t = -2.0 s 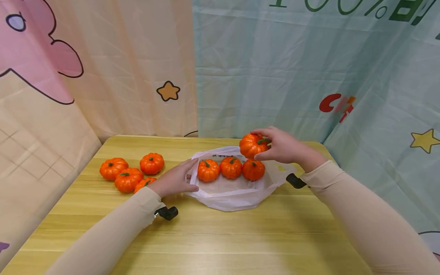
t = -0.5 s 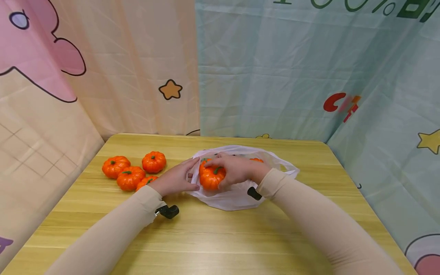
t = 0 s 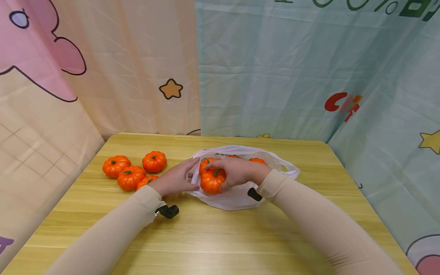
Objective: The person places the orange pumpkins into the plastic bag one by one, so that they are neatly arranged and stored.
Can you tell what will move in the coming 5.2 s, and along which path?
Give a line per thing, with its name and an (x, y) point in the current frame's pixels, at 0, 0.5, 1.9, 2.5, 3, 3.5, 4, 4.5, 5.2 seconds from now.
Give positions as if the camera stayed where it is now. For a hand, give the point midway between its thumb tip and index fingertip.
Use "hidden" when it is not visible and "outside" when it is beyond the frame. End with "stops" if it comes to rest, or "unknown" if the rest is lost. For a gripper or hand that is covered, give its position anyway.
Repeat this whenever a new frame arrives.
small orange pumpkin: (146, 182) (146, 182) (146, 182) (146, 182) (146, 182) (146, 182) (146, 182) (158, 190) (161, 188)
left hand: (198, 173) (198, 173) (198, 173) (194, 171) (176, 171) (158, 182) (150, 188) (155, 188) (156, 189)
right hand: (211, 181) (210, 182) (208, 184) (226, 164) (269, 154) (279, 158) (279, 164) (279, 166) (278, 168)

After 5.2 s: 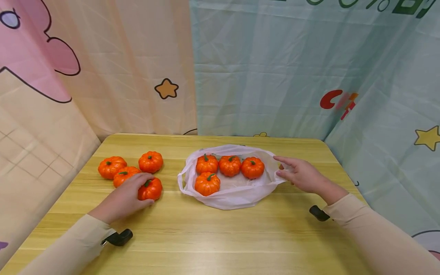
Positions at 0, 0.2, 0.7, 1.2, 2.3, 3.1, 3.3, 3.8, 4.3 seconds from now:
small orange pumpkin: (149, 189) (150, 189) (161, 176) (205, 165) (234, 179) (232, 183) stops
left hand: (152, 190) (153, 190) (163, 178) (205, 167) (235, 183) (235, 186) stops

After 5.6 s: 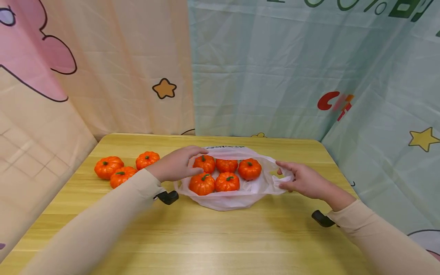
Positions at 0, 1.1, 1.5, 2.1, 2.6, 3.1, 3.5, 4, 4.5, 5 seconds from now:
small orange pumpkin: (122, 177) (128, 176) (128, 177) (131, 175) (140, 162) (198, 157) (237, 166) (257, 177) (259, 183) (256, 187)
left hand: (204, 163) (133, 176) (129, 178) (132, 176) (144, 162) (200, 160) (240, 168) (260, 179) (261, 185) (260, 187)

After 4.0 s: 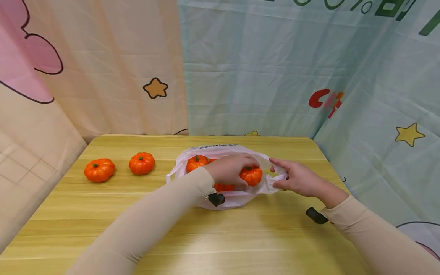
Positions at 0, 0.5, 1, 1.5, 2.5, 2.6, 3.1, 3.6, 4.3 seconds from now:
small orange pumpkin: (251, 176) (253, 181) (250, 185) (250, 185) (246, 182) stops
left hand: (254, 177) (255, 183) (254, 186) (250, 187) (222, 163) (212, 159) (160, 150) (120, 155) (106, 167)

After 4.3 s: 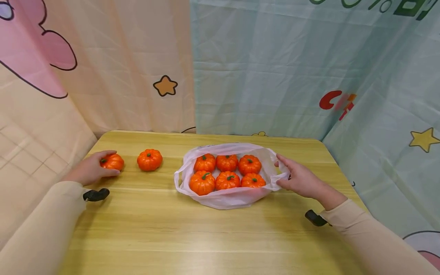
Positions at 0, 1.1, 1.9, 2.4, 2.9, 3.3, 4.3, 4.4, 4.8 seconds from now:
small orange pumpkin: (112, 163) (110, 163) (112, 163) (116, 159) (156, 155) (193, 159) (219, 164) stops
left hand: (115, 163) (114, 163) (115, 163) (120, 157) (159, 155) (196, 161) (222, 165) stops

